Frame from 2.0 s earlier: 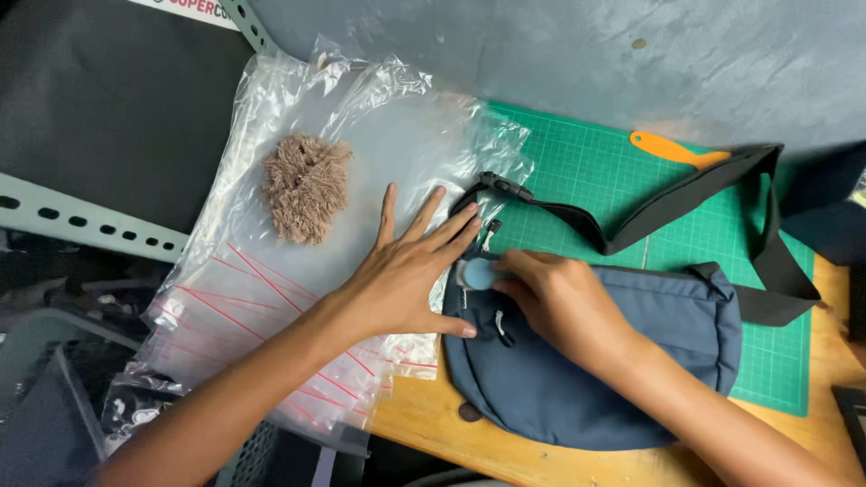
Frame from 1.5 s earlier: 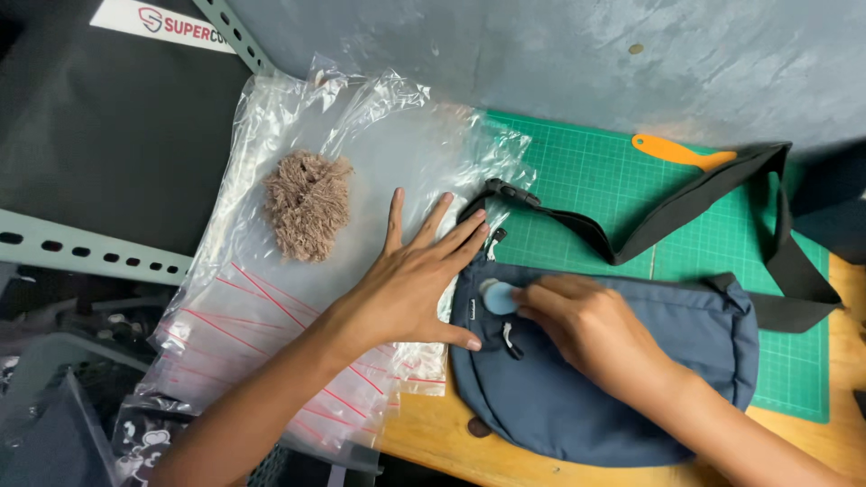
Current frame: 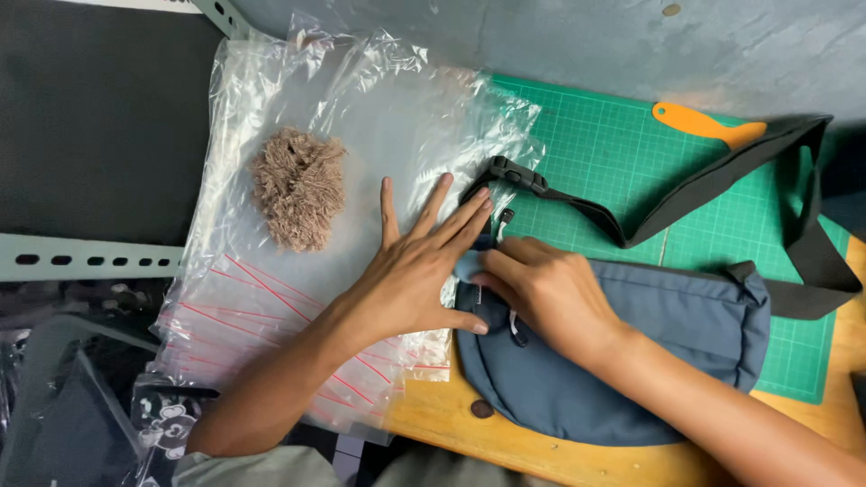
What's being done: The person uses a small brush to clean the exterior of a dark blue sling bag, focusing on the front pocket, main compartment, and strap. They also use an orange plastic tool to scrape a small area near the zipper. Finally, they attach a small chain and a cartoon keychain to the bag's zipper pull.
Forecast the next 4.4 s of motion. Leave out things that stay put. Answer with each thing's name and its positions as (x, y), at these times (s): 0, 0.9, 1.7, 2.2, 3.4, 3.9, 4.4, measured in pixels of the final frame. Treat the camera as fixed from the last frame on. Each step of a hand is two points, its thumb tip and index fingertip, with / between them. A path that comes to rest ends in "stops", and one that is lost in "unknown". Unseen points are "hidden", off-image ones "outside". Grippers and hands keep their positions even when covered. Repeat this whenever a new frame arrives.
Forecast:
small light blue brush: (472, 266) (509, 293) (617, 306) (747, 320) (718, 265) (576, 257) (529, 254)
dark blue sling bag: (612, 350) (612, 350) (612, 350) (612, 350) (614, 314) (619, 303) (625, 308)
left hand: (483, 333)/(488, 204) (487, 333)/(488, 201) (490, 331)/(531, 248) (498, 333)/(539, 255) (510, 326)/(504, 271) (508, 326)/(499, 272) (507, 329)/(478, 244)
right hand: (477, 276)/(501, 279) (549, 319)/(517, 289) (631, 344)/(630, 333) (761, 349)/(765, 335) (732, 295)/(737, 276) (600, 289)/(597, 279) (574, 294)/(552, 271)

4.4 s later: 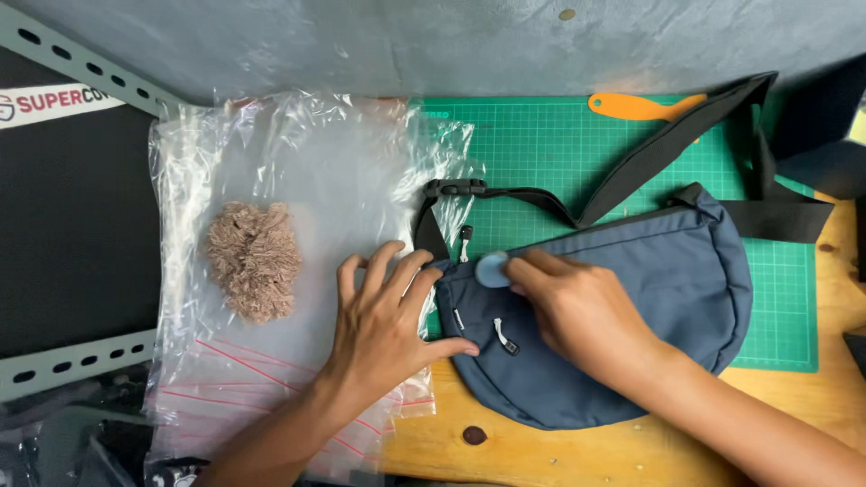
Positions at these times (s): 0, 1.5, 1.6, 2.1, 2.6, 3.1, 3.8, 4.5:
small light blue brush: (495, 271) (472, 296) (506, 317) (589, 239) stops
orange plastic scraper: (645, 108) (645, 108) (645, 108) (623, 109) (594, 130) (501, 279) (490, 291) (486, 300)
dark blue sling bag: (593, 314) (591, 338) stops
left hand: (483, 353)/(437, 274) (485, 367)/(446, 239) (481, 367)/(448, 244) (480, 353)/(446, 246) (477, 341)/(454, 270) (476, 324)/(457, 270) stops
right hand: (546, 303)/(518, 285) (493, 294)/(484, 299) (526, 304)/(516, 310) (643, 134)/(638, 91) (611, 133)/(617, 122) (501, 303)/(522, 302) (491, 292)/(488, 295) (496, 296)/(494, 303)

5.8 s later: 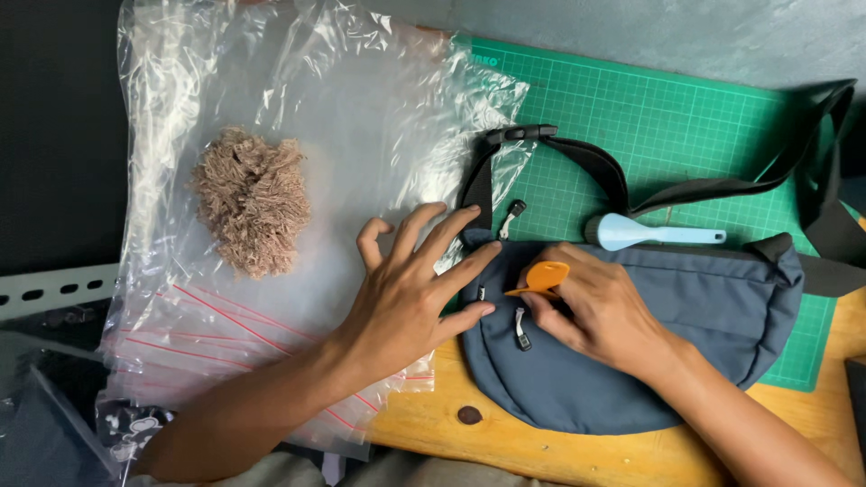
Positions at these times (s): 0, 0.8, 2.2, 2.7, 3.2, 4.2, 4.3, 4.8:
orange plastic scraper: (540, 280) (533, 290) (534, 293) (539, 302) (532, 318) (520, 294) (547, 263) (536, 262)
left hand: (491, 303)/(495, 251) (491, 301)/(495, 251) (492, 301)/(496, 251) (473, 297)/(494, 250) stops
right hand: (528, 298)/(526, 288) (528, 296)/(517, 295) (534, 285)/(515, 287) (521, 293)/(499, 291) (512, 305)/(492, 299) (496, 298)/(492, 288) (524, 275)/(523, 270) (516, 269)/(512, 260)

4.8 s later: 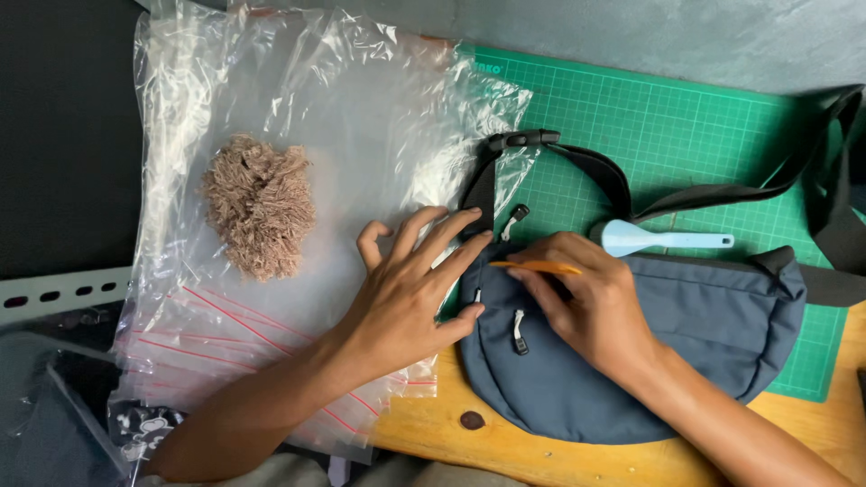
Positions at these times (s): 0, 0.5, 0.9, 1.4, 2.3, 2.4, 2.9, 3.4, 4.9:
small light blue brush: (644, 239) (644, 239) (644, 239) (644, 239) (528, 255) (506, 309) (512, 281) (545, 279) (659, 337)
orange plastic scraper: (539, 266) (516, 270) (624, 223) (707, 140) stops
left hand: (478, 305)/(487, 243) (479, 307)/(488, 238) (478, 307)/(487, 234) (477, 301)/(487, 236) (474, 301)/(473, 263) (473, 303)/(470, 264) (485, 299)/(460, 305) (468, 347)/(460, 289) (501, 364)/(502, 325)
right hand: (517, 273)/(514, 265) (505, 273)/(496, 265) (573, 240)/(588, 226) (734, 219)/(740, 218) (555, 269)/(546, 242) (534, 322)/(520, 303) (536, 291)/(529, 283) (568, 287)/(560, 278) (682, 361)/(681, 346)

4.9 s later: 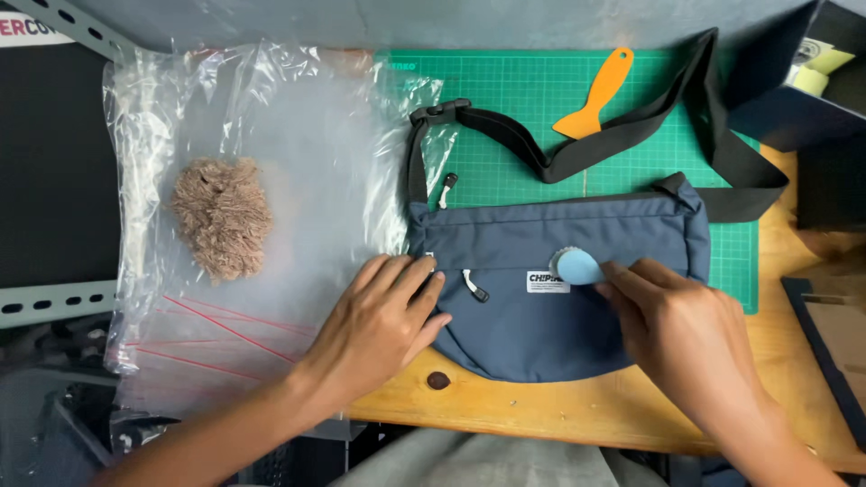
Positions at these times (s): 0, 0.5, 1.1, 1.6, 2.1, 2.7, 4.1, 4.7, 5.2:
small light blue brush: (580, 268) (449, 218) (432, 204) (558, 204) (723, 233) (698, 267) (477, 245) (719, 270) (692, 359)
dark blue sling bag: (558, 285) (558, 285) (558, 285) (558, 285) (558, 285) (558, 285) (572, 265) (563, 262) (587, 260)
left hand: (449, 316)/(440, 278) (416, 300)/(428, 275) (443, 304)/(435, 267) (415, 300)/(490, 274) (422, 294)/(494, 274) (491, 344)/(501, 255) (473, 314)/(456, 215) (474, 315)/(476, 221) (565, 307)/(609, 250)
right hand: (609, 289)/(609, 278) (515, 253)/(500, 242) (475, 266)/(457, 247) (561, 266)/(556, 249) (712, 278)/(712, 266) (711, 288)/(699, 266) (488, 243)/(479, 231) (722, 286)/(710, 277) (642, 363)/(619, 341)

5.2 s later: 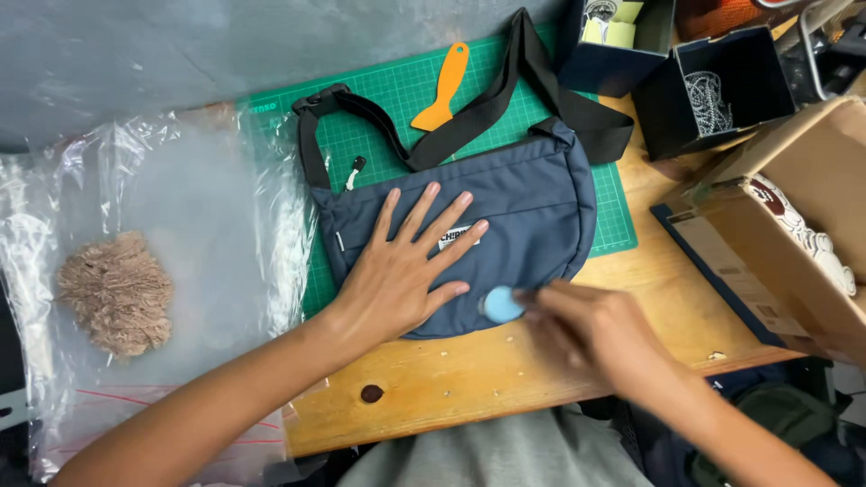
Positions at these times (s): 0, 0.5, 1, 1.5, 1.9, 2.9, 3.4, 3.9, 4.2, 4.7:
small light blue brush: (505, 304) (407, 317) (379, 305) (550, 171) (590, 133) (546, 214) (575, 134) (512, 160) (495, 174) (554, 143)
dark blue sling bag: (460, 234) (460, 234) (460, 234) (460, 234) (431, 247) (427, 240) (431, 239) (396, 256) (398, 252) (413, 249)
left hand: (469, 287)/(488, 224) (464, 262)/(489, 223) (332, 271)/(351, 224) (442, 310)/(455, 241) (395, 295)/(415, 249) (544, 286)/(479, 275) (550, 250)/(524, 234) (442, 234)/(434, 247) (463, 240)/(444, 243) (492, 253)/(463, 254)
right hand: (544, 319)/(518, 305) (448, 323)/(415, 308) (406, 304)/(406, 314) (568, 187)/(563, 171) (606, 156)/(606, 138) (570, 225)/(567, 218) (588, 151)/(584, 131) (531, 176)/(522, 154) (520, 183)/(511, 176) (571, 155)/(568, 144)

